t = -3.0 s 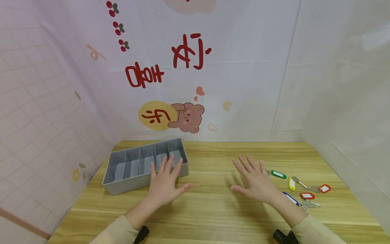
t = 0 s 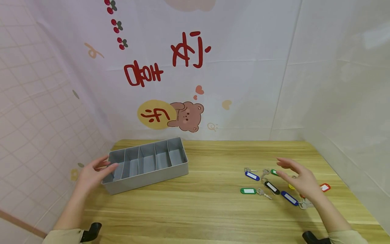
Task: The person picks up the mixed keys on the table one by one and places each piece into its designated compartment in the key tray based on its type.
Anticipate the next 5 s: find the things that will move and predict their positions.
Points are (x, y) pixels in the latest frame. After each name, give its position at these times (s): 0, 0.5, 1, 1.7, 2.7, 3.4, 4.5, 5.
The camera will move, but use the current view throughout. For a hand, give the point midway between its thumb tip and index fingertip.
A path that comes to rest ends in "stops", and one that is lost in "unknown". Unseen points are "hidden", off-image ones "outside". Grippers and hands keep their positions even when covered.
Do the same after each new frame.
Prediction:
gray five-compartment tray: (146, 165) (146, 165) (146, 165) (146, 165) (167, 167) (182, 173) (195, 177) (196, 177)
left hand: (110, 162) (104, 164) (105, 166) (106, 169) (126, 168) (143, 169) (154, 170) (155, 171)
right hand: (279, 166) (285, 168) (293, 168) (304, 170) (316, 172) (323, 176) (324, 186) (321, 187)

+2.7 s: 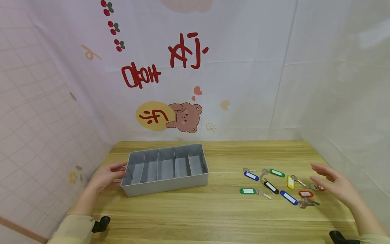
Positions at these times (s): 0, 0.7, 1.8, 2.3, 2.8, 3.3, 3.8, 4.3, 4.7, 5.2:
gray five-compartment tray: (166, 169) (182, 174) (194, 178) stops
key with red tag: (319, 188) (319, 188) (319, 188) (320, 187) (317, 188) (316, 186) (314, 183) (306, 179) (301, 175) (290, 172)
left hand: (125, 170) (142, 171) (153, 172) stops
right hand: (314, 171) (322, 175) (322, 185) (319, 186) (318, 187) (320, 185) (318, 180) (311, 173) (304, 170) (293, 166)

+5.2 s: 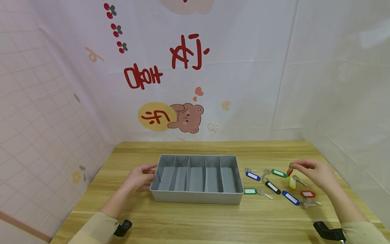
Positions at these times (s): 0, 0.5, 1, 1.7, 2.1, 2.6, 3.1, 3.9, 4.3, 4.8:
key with red tag: (290, 171) (280, 169) (267, 167) (248, 164) (240, 162) (235, 162) (235, 164) (234, 167) (232, 168) (228, 177)
right hand: (294, 166) (284, 163) (271, 161) (250, 158) (242, 156) (237, 156) (235, 159) (233, 163) stops

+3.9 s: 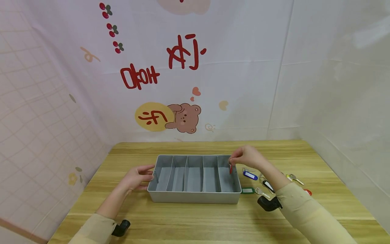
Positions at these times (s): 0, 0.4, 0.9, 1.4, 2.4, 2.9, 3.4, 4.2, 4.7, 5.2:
key with red tag: (231, 167) (229, 168) (226, 177) stops
right hand: (231, 163) (229, 163) (229, 161) (230, 159) (241, 162) (248, 166) (260, 169) (281, 174) (291, 178) (295, 184)

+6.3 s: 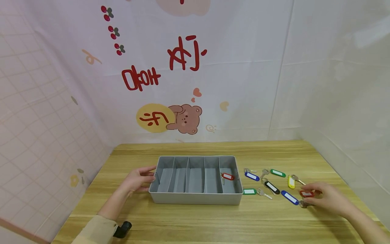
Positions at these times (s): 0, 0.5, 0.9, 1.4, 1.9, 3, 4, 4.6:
key with red tag: (307, 195) (308, 194) (310, 193) (307, 193) (303, 192) (301, 186) (283, 180) (270, 176)
right hand: (304, 196) (304, 198) (303, 198) (304, 198) (305, 195) (307, 183) (288, 177) (274, 172)

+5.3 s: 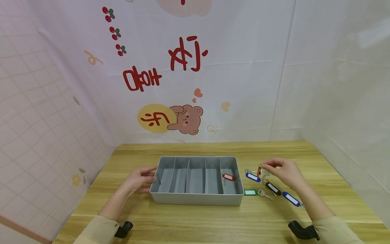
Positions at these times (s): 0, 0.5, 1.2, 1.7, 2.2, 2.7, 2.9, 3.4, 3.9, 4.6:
key with red tag: (259, 171) (251, 167) (238, 168) (233, 173) (232, 174) (232, 176) (231, 176) (229, 191) stops
right hand: (263, 167) (254, 164) (240, 164) (235, 167) (234, 170) (234, 172) (234, 171) (234, 169) (239, 168) (253, 169)

